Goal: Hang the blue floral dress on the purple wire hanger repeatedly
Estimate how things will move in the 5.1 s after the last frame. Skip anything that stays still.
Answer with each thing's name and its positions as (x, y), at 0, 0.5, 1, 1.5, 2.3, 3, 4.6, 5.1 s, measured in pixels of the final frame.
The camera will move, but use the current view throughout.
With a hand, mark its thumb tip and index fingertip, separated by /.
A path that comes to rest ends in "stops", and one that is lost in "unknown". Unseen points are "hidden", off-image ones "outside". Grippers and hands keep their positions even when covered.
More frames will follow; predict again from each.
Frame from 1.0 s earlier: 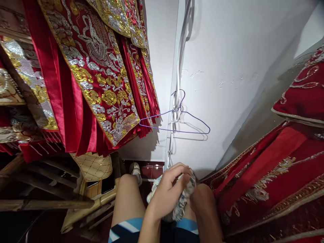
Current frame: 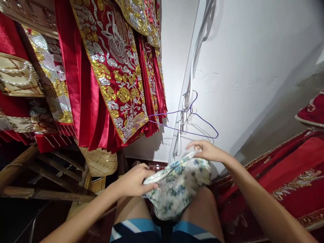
blue floral dress: (176, 185) (175, 166) (180, 164) (176, 167) (192, 163) (185, 156) hidden (171, 165)
purple wire hanger: (185, 122) (185, 122) (200, 125) (197, 123) (191, 120) (191, 111) hidden (190, 122)
left hand: (160, 186)/(150, 186) (157, 157)/(149, 157) (165, 128)/(166, 127) (169, 123)/(173, 120) (169, 119)/(171, 116) (180, 107)/(178, 106) unknown
right hand: (194, 157)/(186, 149) (203, 143)/(201, 144) (203, 145)/(202, 148) (216, 141)/(232, 124) (223, 134)/(209, 138) (237, 124)/(233, 124) (228, 207)/(198, 203) (188, 172)/(190, 182)

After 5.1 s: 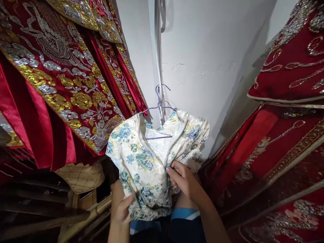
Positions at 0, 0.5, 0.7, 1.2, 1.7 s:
blue floral dress: (153, 163) (156, 162) (153, 163) (151, 161) (157, 146)
left hand: (140, 182)/(142, 172) (164, 190)/(163, 174) (160, 191)/(156, 175) (135, 178)/(131, 175) (164, 173)/(164, 179)
right hand: (167, 166)/(172, 175) (171, 166)/(173, 176) (170, 166)/(172, 173) (168, 173)/(170, 181) (163, 174)/(164, 181)

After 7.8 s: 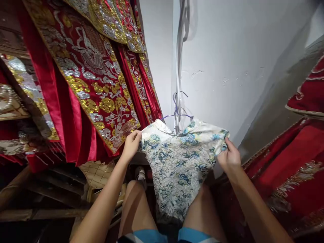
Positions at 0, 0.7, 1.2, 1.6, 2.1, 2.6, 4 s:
blue floral dress: (177, 162) (139, 195) (137, 192) (169, 171) (172, 164) (165, 164) (171, 160)
purple wire hanger: (177, 119) (139, 141) (159, 146) (194, 133) (178, 120) stops
left hand: (141, 132)/(142, 136) (156, 143)/(158, 147) (169, 143)/(168, 143) unknown
right hand: (225, 133)/(216, 134) (190, 155)/(184, 147) (216, 167)/(213, 176) (241, 146)/(232, 146) (227, 132)/(224, 133) (222, 176)/(222, 175) (183, 158)/(181, 165)

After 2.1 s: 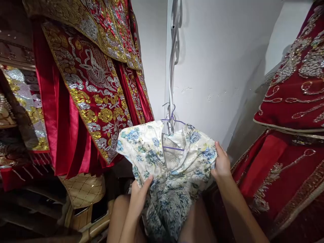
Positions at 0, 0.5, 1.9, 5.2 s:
blue floral dress: (167, 172) (161, 172) (167, 168) (185, 226)
left hand: (152, 173)/(150, 170) (152, 183)/(152, 179) (177, 199)/(177, 203) unknown
right hand: (215, 140)/(212, 142) (213, 182)/(213, 182) (178, 166)/(176, 172) (198, 214)/(197, 211)

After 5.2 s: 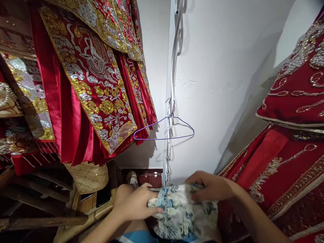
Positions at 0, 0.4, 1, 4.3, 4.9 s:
blue floral dress: (181, 213) (160, 179) (160, 165) (162, 164) (163, 159)
purple wire hanger: (167, 130) (167, 130) (178, 127) (174, 124) (174, 124)
right hand: (193, 203)/(193, 200) (184, 144)/(181, 133) (188, 142)/(189, 145) (179, 180)/(179, 184) (167, 184)/(169, 196)

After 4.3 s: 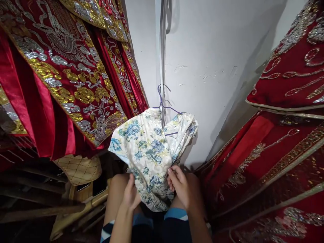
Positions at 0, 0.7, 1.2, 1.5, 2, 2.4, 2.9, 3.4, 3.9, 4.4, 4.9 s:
blue floral dress: (151, 154) (152, 149) (160, 151) (155, 146) (150, 150) (152, 153) (164, 161) (163, 199) (166, 193) (151, 160) (161, 157)
left hand: (148, 170)/(149, 163) (158, 175)/(159, 175) (161, 174)/(161, 177) (164, 166)/(166, 166) (148, 111)/(150, 113) unknown
right hand: (167, 168)/(168, 172) (155, 172)/(157, 183) (156, 129)/(157, 135) (159, 116)/(160, 122) (159, 132)/(162, 138) (160, 162)/(162, 169) (165, 167)/(165, 176) unknown

